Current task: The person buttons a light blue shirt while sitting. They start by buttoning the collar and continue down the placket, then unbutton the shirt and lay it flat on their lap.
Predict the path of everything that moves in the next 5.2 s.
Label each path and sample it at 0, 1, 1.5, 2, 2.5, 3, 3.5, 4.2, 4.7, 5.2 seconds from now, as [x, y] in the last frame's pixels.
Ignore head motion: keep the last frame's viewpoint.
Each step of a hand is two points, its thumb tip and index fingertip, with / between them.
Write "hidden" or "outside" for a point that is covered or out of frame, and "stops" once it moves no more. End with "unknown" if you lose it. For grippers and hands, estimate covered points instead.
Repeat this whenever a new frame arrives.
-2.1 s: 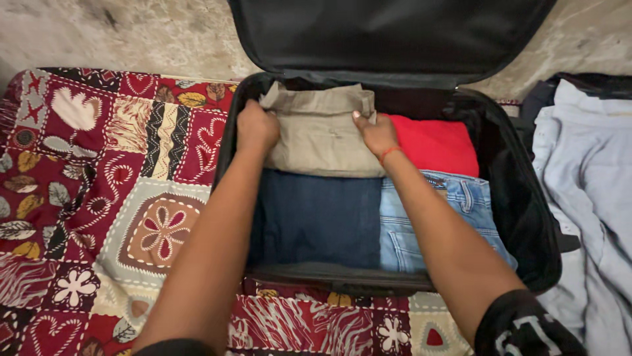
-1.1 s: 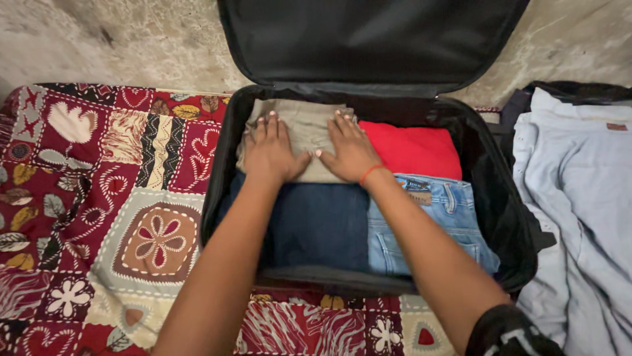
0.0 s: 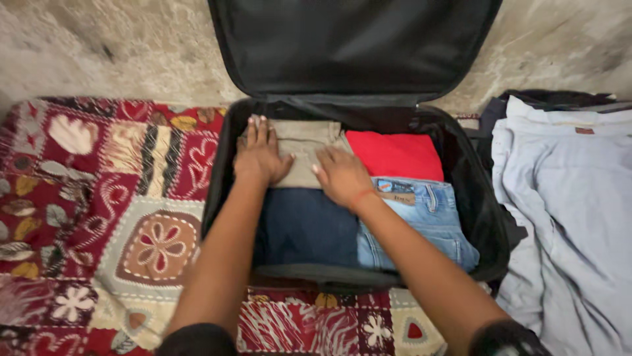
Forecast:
light blue button-up shirt: [570, 222] [570, 222] [570, 222] [570, 222] outside outside outside outside outside outside
left hand: [293, 155]/[271, 126] [295, 212]/[274, 165] [353, 244]/[336, 207] [351, 331]/[343, 289] outside outside outside/[504, 304] outside [499, 320]/[491, 319] [483, 297]/[474, 283]
right hand: [317, 170]/[321, 153] [334, 247]/[334, 204] [398, 302]/[399, 260] [466, 327]/[457, 282] [510, 295]/[509, 278] [586, 260]/[593, 244] [505, 287]/[509, 289] [527, 275]/[555, 248] [518, 347]/[507, 337] [590, 253]/[586, 231]

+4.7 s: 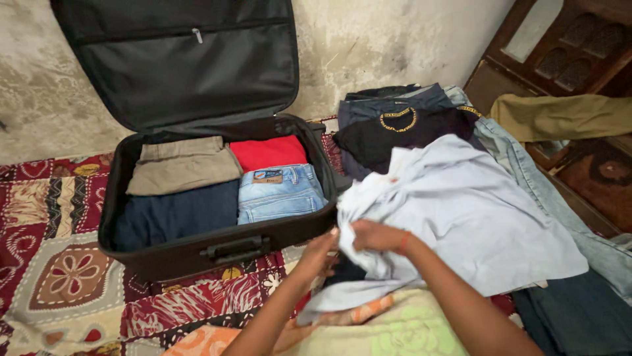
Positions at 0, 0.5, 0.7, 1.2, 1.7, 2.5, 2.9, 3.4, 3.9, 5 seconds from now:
light blue button-up shirt: [459, 222] [452, 226] [457, 225] [399, 256] [368, 285] [367, 286] [361, 297] [361, 303] [364, 285] [319, 296]
left hand: [334, 232]/[339, 238] [335, 228]/[332, 222] [347, 251]/[351, 235] [238, 304]/[241, 294] outside outside outside outside outside [224, 284]/[217, 262]
right hand: [356, 249]/[351, 246] [405, 182]/[401, 169] [413, 182]/[405, 166] [393, 189]/[384, 183] [311, 280]/[331, 268] [333, 275]/[334, 269] [329, 297]/[327, 298] [324, 298]/[330, 293] [285, 277]/[293, 270] [259, 252]/[258, 245]

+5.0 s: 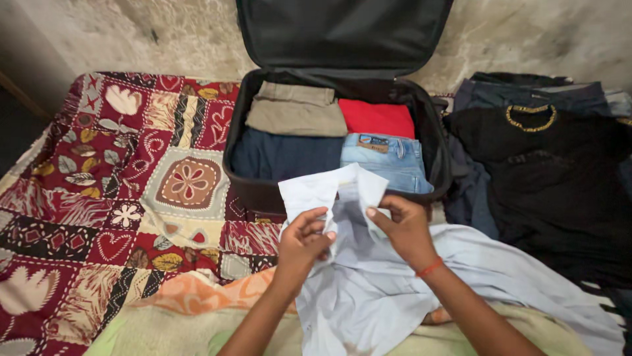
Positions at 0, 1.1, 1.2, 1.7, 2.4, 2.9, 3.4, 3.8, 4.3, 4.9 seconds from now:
light blue button-up shirt: [395, 272] [380, 284] [380, 285] [380, 287] [370, 291] [371, 295] [368, 293] [368, 291] [369, 296] [385, 290]
left hand: [332, 234]/[327, 210] [343, 253]/[342, 231] [345, 253]/[343, 235] [339, 273]/[327, 261] [338, 258]/[325, 263] [330, 261]/[331, 239] [330, 256]/[325, 231] [330, 260]/[319, 227] [322, 246]/[316, 225] [331, 271]/[334, 252]
right hand: [368, 214]/[368, 207] [349, 245]/[348, 241] [350, 244]/[344, 233] [354, 245]/[353, 239] [348, 255]/[345, 246] [343, 261]/[339, 248] [343, 263]/[339, 250] [340, 271]/[338, 260] [333, 266]/[329, 243] [360, 244]/[353, 246]

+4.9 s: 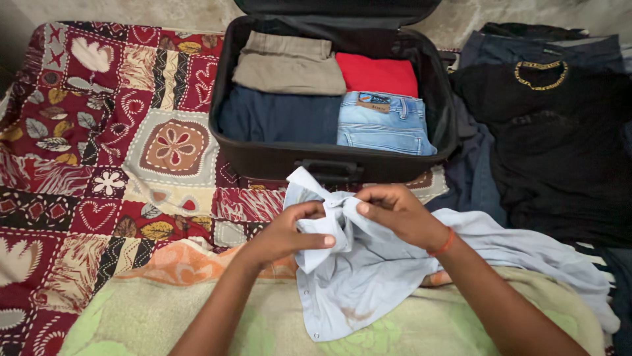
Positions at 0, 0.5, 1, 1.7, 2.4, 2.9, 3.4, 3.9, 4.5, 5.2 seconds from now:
light blue button-up shirt: [385, 255] [385, 249] [390, 227] [380, 239] [380, 244] stops
left hand: [329, 237]/[332, 218] [316, 221]/[329, 195] [333, 170]/[328, 125] [342, 205]/[328, 171] [341, 205]/[326, 172] [345, 204]/[326, 176] [333, 207]/[323, 178] [338, 205]/[324, 172] [337, 205]/[325, 173] [331, 209]/[316, 175]
right hand: [360, 209]/[352, 211] [376, 210]/[380, 206] [380, 158]/[391, 155] [362, 205]/[355, 195] [352, 211]/[349, 190] [351, 209]/[351, 195] [359, 206]/[356, 203] [351, 212]/[348, 203] [350, 209]/[348, 200] [341, 219]/[340, 205]

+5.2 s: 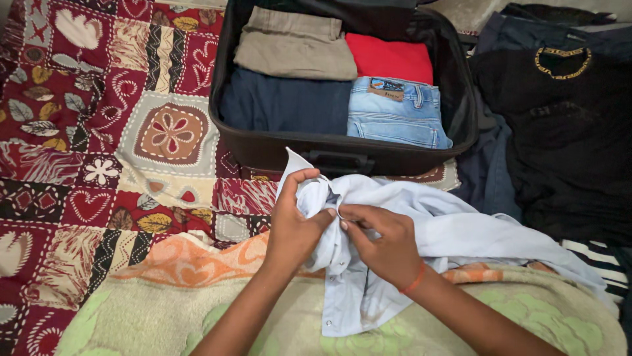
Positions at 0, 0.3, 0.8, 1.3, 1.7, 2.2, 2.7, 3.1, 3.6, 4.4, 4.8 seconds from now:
light blue button-up shirt: [385, 252] [388, 250] [377, 252] [372, 237] [382, 233] [357, 200] [367, 224] [366, 232] [369, 233] [365, 231] [362, 232]
left hand: [333, 212]/[317, 175] [326, 205]/[310, 171] [312, 192]/[298, 151] [272, 165]/[273, 134] [275, 169]/[278, 131] [243, 93]/[246, 46] [318, 194]/[299, 176] [325, 212]/[315, 203] [321, 195]/[323, 203] [335, 203]/[338, 204] [333, 201]/[338, 205]
right hand: [344, 224]/[343, 208] [343, 224]/[343, 196] [351, 215]/[357, 212] [331, 228]/[347, 215] [317, 228]/[321, 220] [341, 195]/[338, 172] [343, 185]/[334, 179] [350, 184]/[342, 179] [365, 180]/[369, 174] [351, 201]/[352, 199] [349, 205]/[346, 199]

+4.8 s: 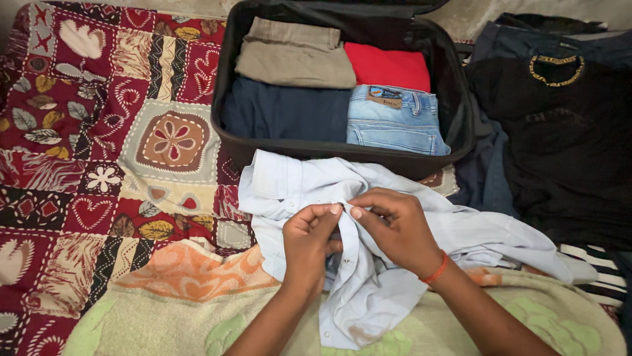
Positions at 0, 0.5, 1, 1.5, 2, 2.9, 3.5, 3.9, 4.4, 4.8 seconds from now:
left hand: [336, 208]/[341, 212] [333, 215]/[338, 216] [325, 207]/[329, 211] [343, 225]/[347, 210] [343, 222]/[342, 203] [350, 224]/[345, 225] [352, 227]/[349, 220] [349, 228]/[350, 224] [350, 221]/[347, 215] [348, 219]/[345, 213]
right hand: [353, 213]/[349, 206] [345, 223]/[343, 215] [349, 214]/[344, 204] [365, 194]/[358, 193] [367, 232]/[355, 207] [362, 230]/[358, 221] [364, 225]/[359, 215] [356, 229]/[352, 215] [361, 223]/[356, 203] [361, 222]/[356, 214]

